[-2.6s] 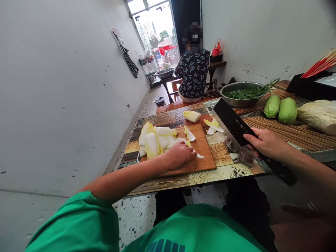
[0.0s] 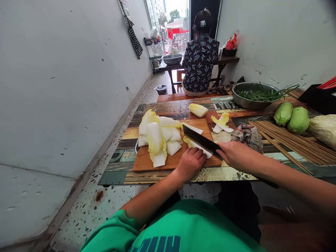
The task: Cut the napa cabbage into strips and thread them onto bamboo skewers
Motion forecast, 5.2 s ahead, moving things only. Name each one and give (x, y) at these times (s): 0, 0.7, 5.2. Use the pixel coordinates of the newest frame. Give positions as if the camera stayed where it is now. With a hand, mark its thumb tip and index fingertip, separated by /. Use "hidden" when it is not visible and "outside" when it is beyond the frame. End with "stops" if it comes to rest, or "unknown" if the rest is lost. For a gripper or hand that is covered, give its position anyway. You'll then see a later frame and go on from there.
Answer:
black cleaver: (210, 146) (204, 143) hidden
left hand: (204, 158)/(203, 158) (205, 158)/(204, 157) (149, 118)/(147, 116)

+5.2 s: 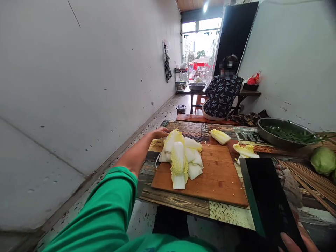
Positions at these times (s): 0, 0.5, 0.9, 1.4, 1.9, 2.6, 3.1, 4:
black cleaver: hidden hidden hidden (296, 222) (298, 228) (236, 177) (238, 179) (243, 164)
napa cabbage leaf: (192, 145) (193, 146) (204, 142) (217, 154) (217, 165) (221, 173) (222, 177) (217, 170)
left hand: (172, 136)/(170, 132) (194, 143)/(194, 137) (200, 145)/(203, 140) (225, 173)/(220, 162) (214, 171)/(215, 173) (223, 183)/(221, 181) (222, 183)/(221, 181) (221, 179)/(220, 180)

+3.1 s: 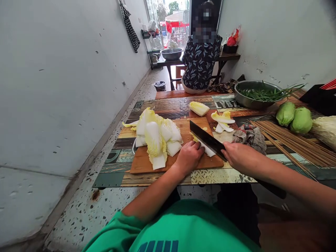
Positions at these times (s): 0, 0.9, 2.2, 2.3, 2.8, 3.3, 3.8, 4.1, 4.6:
black cleaver: (215, 146) (220, 131) (221, 140) (222, 141) (218, 143) (222, 142) (228, 143) (240, 139) (234, 143)
napa cabbage leaf: (204, 146) (199, 142) (136, 123) hidden hidden hidden hidden hidden hidden
napa cabbage leaf: (154, 137) (154, 137) (154, 137) (154, 137) (160, 148) (174, 138) (213, 142) (211, 136) (193, 134)
left hand: (202, 152)/(202, 151) (201, 149)/(200, 150) (138, 114)/(138, 116) (144, 118)/(145, 115) (153, 142)/(164, 141) (164, 139)/(174, 132) (204, 138)/(204, 137) (199, 144)/(202, 141) (197, 151)/(201, 148)
right hand: (223, 151)/(224, 155) (226, 136)/(227, 137) unknown

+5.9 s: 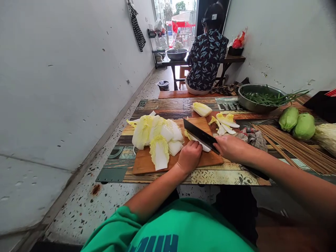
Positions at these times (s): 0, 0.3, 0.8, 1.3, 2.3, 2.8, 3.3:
black cleaver: (208, 139) (202, 138) (225, 134) (219, 137) (220, 137) (221, 146) (220, 149)
napa cabbage leaf: (197, 141) (196, 141) (198, 141) (117, 122) (124, 146) stops
napa cabbage leaf: (160, 152) (160, 152) (160, 152) (160, 152) (172, 155) (207, 145) (207, 149)
left hand: (199, 149)/(200, 152) (199, 149)/(199, 152) (202, 149)/(206, 153) (119, 131)/(123, 132) (167, 160)/(170, 158) (204, 153)/(201, 152) (203, 153)/(201, 154)
right hand: (215, 144)/(217, 148) (209, 142)/(211, 145) (231, 139)/(231, 145) (224, 142)/(226, 149) (226, 146)/(228, 152) (230, 153)/(233, 157) (224, 153)/(227, 159)

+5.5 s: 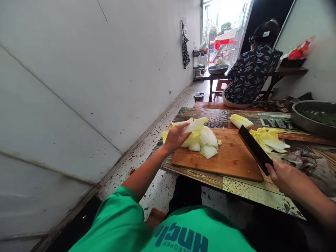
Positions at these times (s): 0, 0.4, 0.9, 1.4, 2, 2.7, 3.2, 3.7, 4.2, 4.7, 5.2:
black cleaver: hidden (266, 155) (263, 156) (253, 157) (271, 143) (263, 151) (257, 156) (258, 154) (275, 157) (269, 156) (255, 155)
napa cabbage leaf: (193, 126) (237, 145) (236, 151) (234, 154) (236, 156) (168, 138) hidden hidden hidden hidden hidden
napa cabbage leaf: hidden (188, 136) (188, 136) (188, 136) (188, 136) (188, 136) (188, 135) (197, 132) (244, 149) (239, 151) (237, 154)
left hand: (190, 132)/(190, 123) (235, 147)/(234, 149) (237, 162)/(238, 161) (238, 164)/(235, 164) (237, 162)/(239, 164) (167, 138)/(170, 138) (179, 148)/(181, 135) (203, 140)/(201, 133) (240, 156)/(238, 148) (244, 166)/(242, 165) (243, 166)/(241, 166)

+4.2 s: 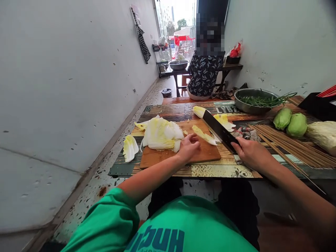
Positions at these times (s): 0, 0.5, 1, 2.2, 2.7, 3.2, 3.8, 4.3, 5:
black cleaver: (226, 136) (222, 136) (213, 138) (216, 136) (216, 136) (217, 137) (220, 137) (215, 138) (215, 140)
napa cabbage leaf: (204, 135) (202, 137) (201, 140) (154, 126) (132, 143) (131, 147) stops
napa cabbage leaf: (156, 132) (156, 132) (156, 132) (156, 132) (156, 132) (155, 130) (204, 136) (203, 140) (203, 142)
left hand: (202, 142)/(200, 135) (207, 149)/(206, 149) (206, 150)/(205, 149) (153, 129)/(156, 126) (132, 151)/(140, 152) (154, 149)/(157, 145) (210, 144)/(211, 135) (205, 149)/(204, 148) (206, 149)/(205, 149)
right hand: (233, 143)/(235, 147) (229, 143)/(231, 147) (220, 141)/(224, 145) (223, 142)/(226, 147) unknown

